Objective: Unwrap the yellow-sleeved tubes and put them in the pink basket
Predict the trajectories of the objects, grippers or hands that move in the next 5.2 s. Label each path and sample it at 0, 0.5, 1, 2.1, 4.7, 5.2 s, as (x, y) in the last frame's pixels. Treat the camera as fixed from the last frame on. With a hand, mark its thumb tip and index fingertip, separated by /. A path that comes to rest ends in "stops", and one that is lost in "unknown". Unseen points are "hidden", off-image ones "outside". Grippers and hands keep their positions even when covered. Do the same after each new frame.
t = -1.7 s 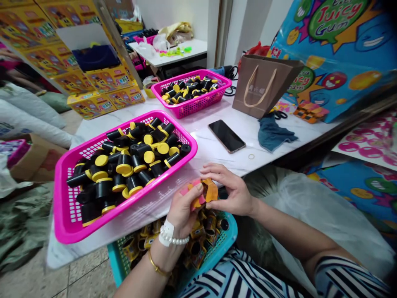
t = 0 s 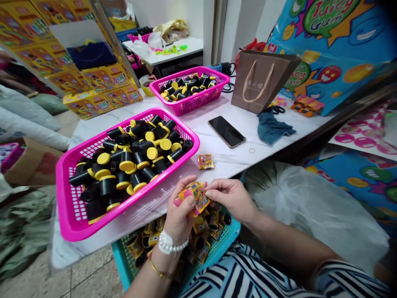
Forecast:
thick stack of orange and pink sleeve labels: (195, 199) (192, 205) (187, 208) (158, 217) (289, 114) (289, 114)
left hand: (195, 196)/(194, 179) (179, 205)/(187, 184) (166, 206)/(180, 188) (142, 208)/(163, 197) unknown
right hand: (203, 193)/(203, 193) (195, 203)/(194, 207) (189, 210)/(193, 211) (182, 203)/(179, 206) (232, 148)/(230, 147) (170, 149)/(169, 149)

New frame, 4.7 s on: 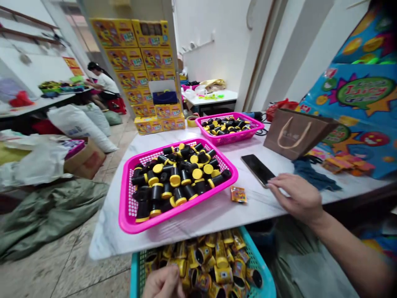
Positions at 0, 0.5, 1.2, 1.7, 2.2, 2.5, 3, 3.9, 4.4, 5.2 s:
small bundle of yellow sleeve labels: (238, 195) (238, 195) (242, 198) (211, 248) (215, 251) (223, 260) (221, 247) (217, 228) (218, 242) (219, 280)
right hand: (273, 187)/(272, 185) (223, 172)/(221, 173) (239, 208)/(236, 186) (220, 260)/(213, 242) (226, 248)/(228, 255) (259, 206)/(257, 209) (312, 160)/(311, 170) (224, 240)/(217, 233) (225, 251)/(221, 246) (229, 296)/(230, 271)

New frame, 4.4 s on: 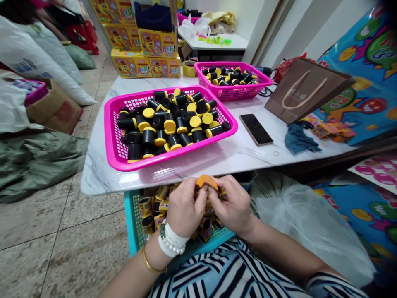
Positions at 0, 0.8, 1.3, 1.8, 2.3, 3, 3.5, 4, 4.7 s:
small bundle of yellow sleeve labels: (207, 183) (205, 206) (205, 207) (199, 186) (199, 205) (203, 221) (206, 213) (204, 192) (233, 146)
left hand: (204, 186)/(204, 189) (201, 204)/(203, 205) (201, 206)/(200, 208) (198, 194)/(197, 192) (198, 206)/(195, 211) (196, 221)/(196, 218) (201, 212)/(200, 213) (204, 189)/(203, 193) unknown
right hand: (213, 188)/(210, 184) (215, 214)/(216, 201) (211, 192)/(207, 201) (201, 192)/(198, 186) (204, 206)/(205, 200) (197, 206)/(200, 216) (205, 199)/(207, 205) (212, 186)/(205, 185) (234, 150)/(235, 140)

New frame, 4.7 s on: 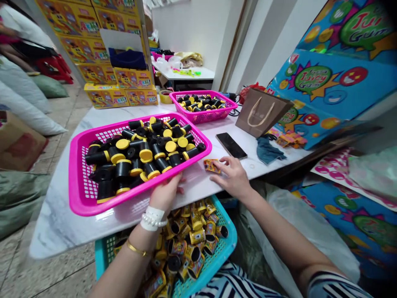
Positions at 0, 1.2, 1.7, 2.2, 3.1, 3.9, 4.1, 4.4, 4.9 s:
single yellow printed sleeve: hidden (175, 230) (157, 245) (147, 246) (123, 255) (104, 256) (129, 243) (137, 250) (143, 245)
black tube with yellow cap: hidden hidden hidden hidden hidden (147, 186) (144, 244) (163, 215) (149, 223)
right hand: (214, 170)/(213, 160) (172, 221)/(183, 235) (156, 238)/(165, 249) (148, 252)/(153, 261) (124, 254)/(139, 259) (141, 194)/(136, 179) (147, 254)/(138, 237) (165, 226)/(153, 229) (150, 234)/(143, 239)

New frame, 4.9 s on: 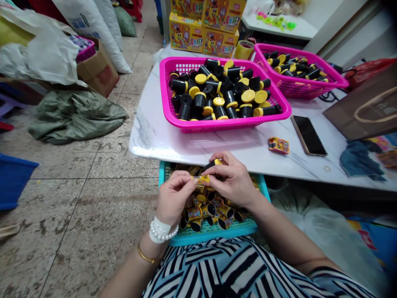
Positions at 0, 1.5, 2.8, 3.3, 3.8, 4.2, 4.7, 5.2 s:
single yellow printed sleeve: (203, 180) (200, 176) (203, 183) (208, 195) (204, 210) (202, 207) (202, 221) (207, 217)
black tube with yellow cap: (211, 166) (209, 176) (206, 183) (209, 195) (206, 210) (204, 207) (207, 224) (209, 219)
left hand: (197, 180)/(196, 183) (192, 173)/(191, 173) (212, 189)/(209, 170) (212, 202)/(217, 191) (211, 219)/(212, 203) (211, 216)/(208, 199) (209, 215)/(210, 210) (212, 212)/(213, 212)
right hand: (209, 175)/(204, 175) (207, 188)/(212, 171) (214, 187)/(214, 178) (213, 196)/(212, 190) (212, 214)/(213, 202) (214, 217)/(215, 202) (217, 233)/(212, 220) (217, 225)/(216, 220)

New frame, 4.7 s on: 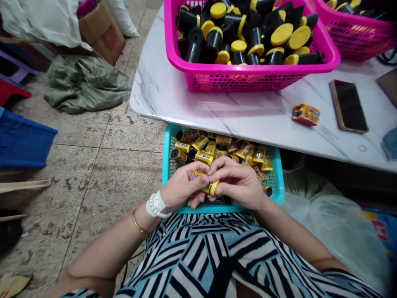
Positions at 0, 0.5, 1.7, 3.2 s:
single yellow printed sleeve: (202, 181) (207, 178) (207, 168) (210, 172)
black tube with yellow cap: (207, 185) (209, 180) (210, 168) (213, 173)
left hand: (210, 175)/(211, 175) (212, 172)/(215, 176) (219, 168)/(218, 167) (213, 163)/(213, 174)
right hand: (216, 193)/(212, 180) (218, 186)/(217, 180) (219, 177)/(218, 164) (220, 179)/(220, 161)

